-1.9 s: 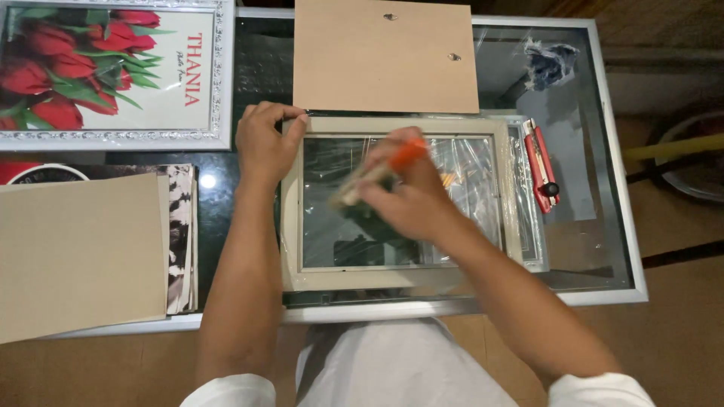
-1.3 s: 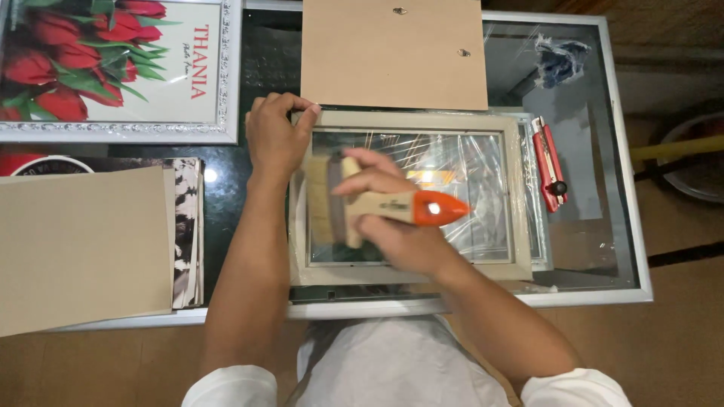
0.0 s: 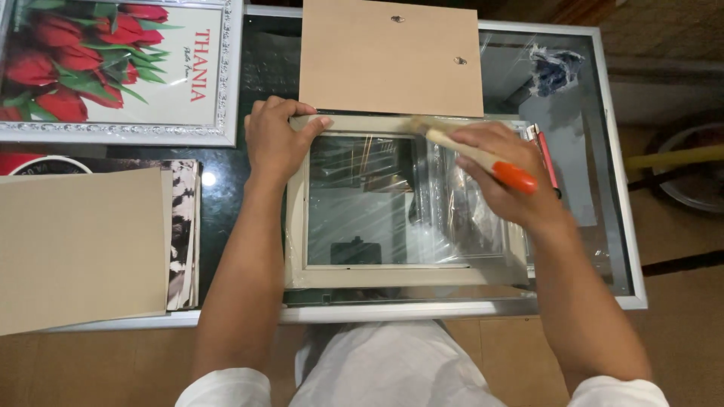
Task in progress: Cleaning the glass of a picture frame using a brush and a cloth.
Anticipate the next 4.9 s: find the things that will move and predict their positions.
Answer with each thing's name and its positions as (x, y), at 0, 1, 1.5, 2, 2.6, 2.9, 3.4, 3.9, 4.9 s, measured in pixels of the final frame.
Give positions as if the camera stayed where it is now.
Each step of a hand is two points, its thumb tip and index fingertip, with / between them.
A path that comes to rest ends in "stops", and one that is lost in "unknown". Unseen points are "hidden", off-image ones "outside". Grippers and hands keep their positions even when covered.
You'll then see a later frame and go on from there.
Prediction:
wide paintbrush with orange-tipped wooden handle: (466, 151) (372, 212) (352, 202) (394, 205) (582, 176) (373, 140) (540, 138) (574, 152) (426, 216)
left hand: (326, 125)/(313, 119) (320, 120)/(308, 102) (288, 104)/(300, 96) (319, 119)/(311, 110) (327, 128)/(317, 112) (313, 118)/(311, 109) (308, 112)/(308, 110) stops
right hand: (456, 168)/(448, 150) (369, 235)/(359, 215) (346, 215)/(330, 205) (384, 214)/(378, 190) (558, 181)/(561, 148) (366, 150)/(366, 118) (518, 142)/(550, 114) (558, 160)/(555, 136) (414, 222)/(418, 186)

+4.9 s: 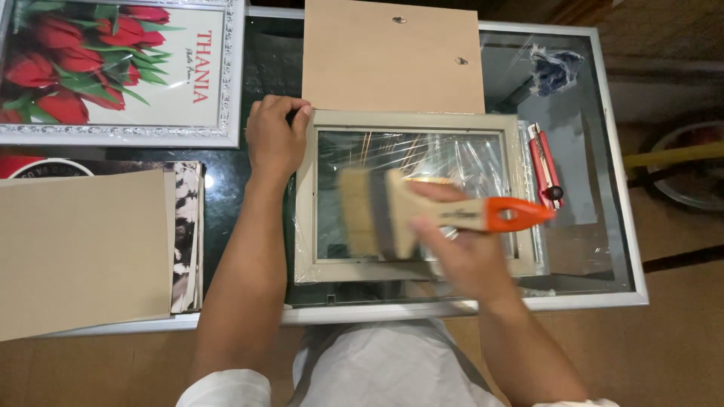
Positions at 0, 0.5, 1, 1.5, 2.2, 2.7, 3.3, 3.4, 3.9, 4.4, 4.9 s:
wide paintbrush with orange-tipped wooden handle: (430, 214) (643, 219) (509, 218) (474, 140) (403, 194) (363, 149) (404, 133) (379, 131) (552, 137) (494, 178) (376, 223)
right hand: (418, 220)/(422, 184) (625, 222)/(636, 190) (514, 231)/(497, 211) (460, 155)/(455, 136) (409, 210)/(390, 192) (364, 165)/(347, 155) (391, 135)/(392, 114) (373, 133)/(375, 110) (528, 150)/(527, 125) (478, 187)/(478, 173) (370, 228)/(357, 199)

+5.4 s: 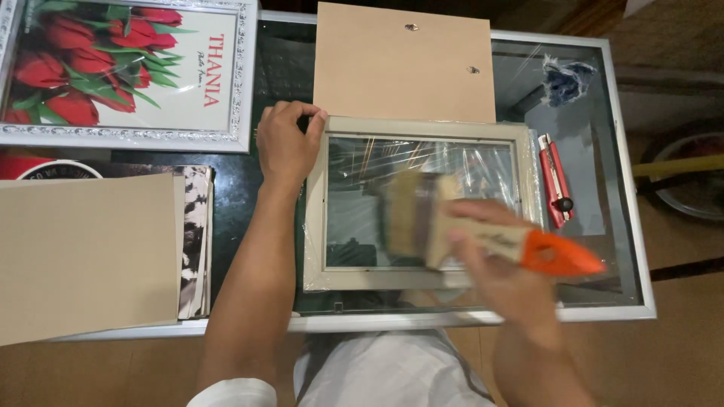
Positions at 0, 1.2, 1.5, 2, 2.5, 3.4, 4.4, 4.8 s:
wide paintbrush with orange-tipped wooden handle: (475, 234) (558, 104) (450, 275) (440, 271) (450, 129) (393, 131) (395, 142) (518, 157)
left hand: (321, 118)/(317, 118) (321, 119)/(316, 119) (321, 120)/(316, 120) (322, 121)/(318, 121) (322, 120)/(317, 120) (315, 122)/(314, 113) (297, 110)/(298, 99) (324, 119)/(321, 118)
right hand: (456, 241)/(459, 213) (552, 137)/(555, 113) (465, 287)/(450, 280) (439, 277)/(424, 273) (431, 147)/(433, 122) (396, 132)/(395, 119) (389, 144)/(393, 125) (494, 160)/(498, 163)

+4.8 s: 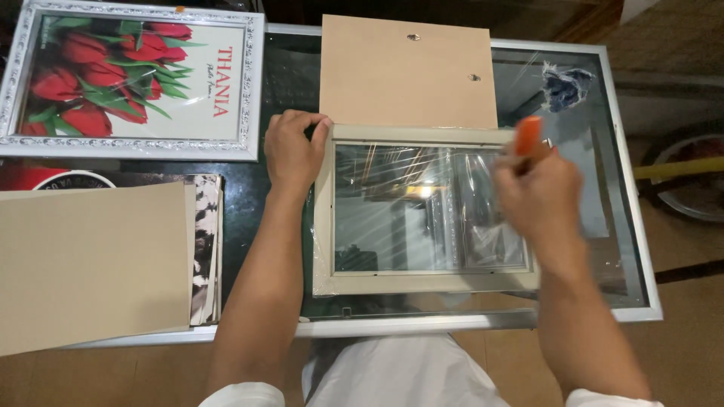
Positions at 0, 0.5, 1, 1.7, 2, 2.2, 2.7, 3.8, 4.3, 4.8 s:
wide paintbrush with orange-tipped wooden handle: (520, 158) (464, 166) (423, 188) (341, 125) (516, 233) (440, 216) (492, 190) (505, 165) (340, 122) (459, 170)
left hand: (328, 125)/(325, 124) (330, 117)/(322, 108) (431, 217)/(430, 190) (366, 136)/(379, 109) (524, 241)/(531, 217) (451, 226)/(459, 207) (510, 201)/(516, 181) (517, 167)/(518, 148) (364, 120)/(365, 98) (472, 171)/(470, 153)
right hand: (497, 161)/(501, 164) (453, 171)/(451, 152) (506, 162)/(506, 116) (516, 138)/(517, 125) (521, 135)/(515, 128) (515, 139)/(514, 128) (542, 134)/(533, 118) (533, 142)/(518, 129) (527, 142)/(514, 131) (535, 142)/(520, 129)

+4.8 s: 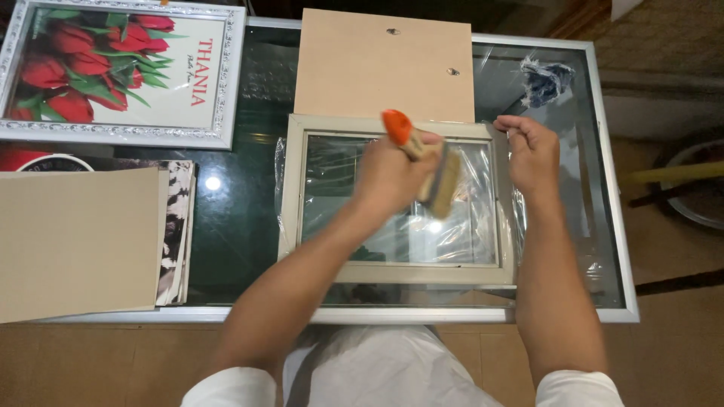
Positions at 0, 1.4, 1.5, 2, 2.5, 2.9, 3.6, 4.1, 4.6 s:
wide paintbrush with orange-tipped wooden handle: (423, 161) (453, 189) (478, 189) (396, 168) (371, 134) (402, 147) (472, 175) (300, 164) (336, 215)
left hand: (435, 162)/(435, 144) (463, 189)/(464, 167) (491, 193)/(493, 172) (410, 169)/(412, 149) (393, 140)/(392, 118) (413, 149)/(418, 132) (483, 178)/(489, 158) (323, 170)/(328, 147) (344, 219)/(353, 196)
right hand: (512, 136)/(497, 123) (509, 130)/(496, 119) (511, 128)/(496, 119) (499, 134)/(493, 123) (513, 124)/(497, 119) (524, 119)/(503, 113) (538, 119)/(509, 112) (520, 120)/(500, 115) (507, 128)/(499, 118)

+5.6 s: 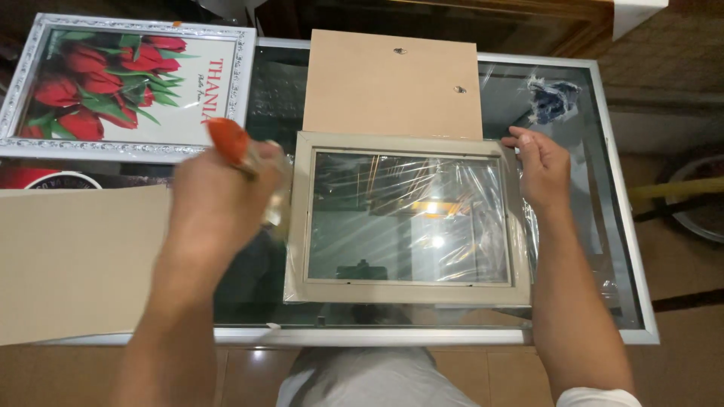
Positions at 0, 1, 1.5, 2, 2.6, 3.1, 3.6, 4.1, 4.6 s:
wide paintbrush with orange-tipped wooden handle: (251, 170) (258, 99) (437, 152) (386, 154) (219, 138) (467, 264) (311, 274) (330, 76) (378, 105)
left hand: (277, 173)/(280, 160) (293, 105)/(291, 85) (443, 153)/(449, 142) (396, 157)/(402, 134) (247, 132)/(245, 111) (473, 271)/(483, 255) (320, 296)/(328, 280) (347, 95)/(354, 74) (382, 127)/(400, 115)
right hand: (523, 139)/(508, 130) (539, 135)/(524, 119) (556, 133)/(520, 121) (546, 131)/(517, 123) (540, 131)/(512, 122) (540, 132)/(512, 122) (537, 131)/(514, 124) (535, 132)/(513, 125) (535, 133)/(508, 125)

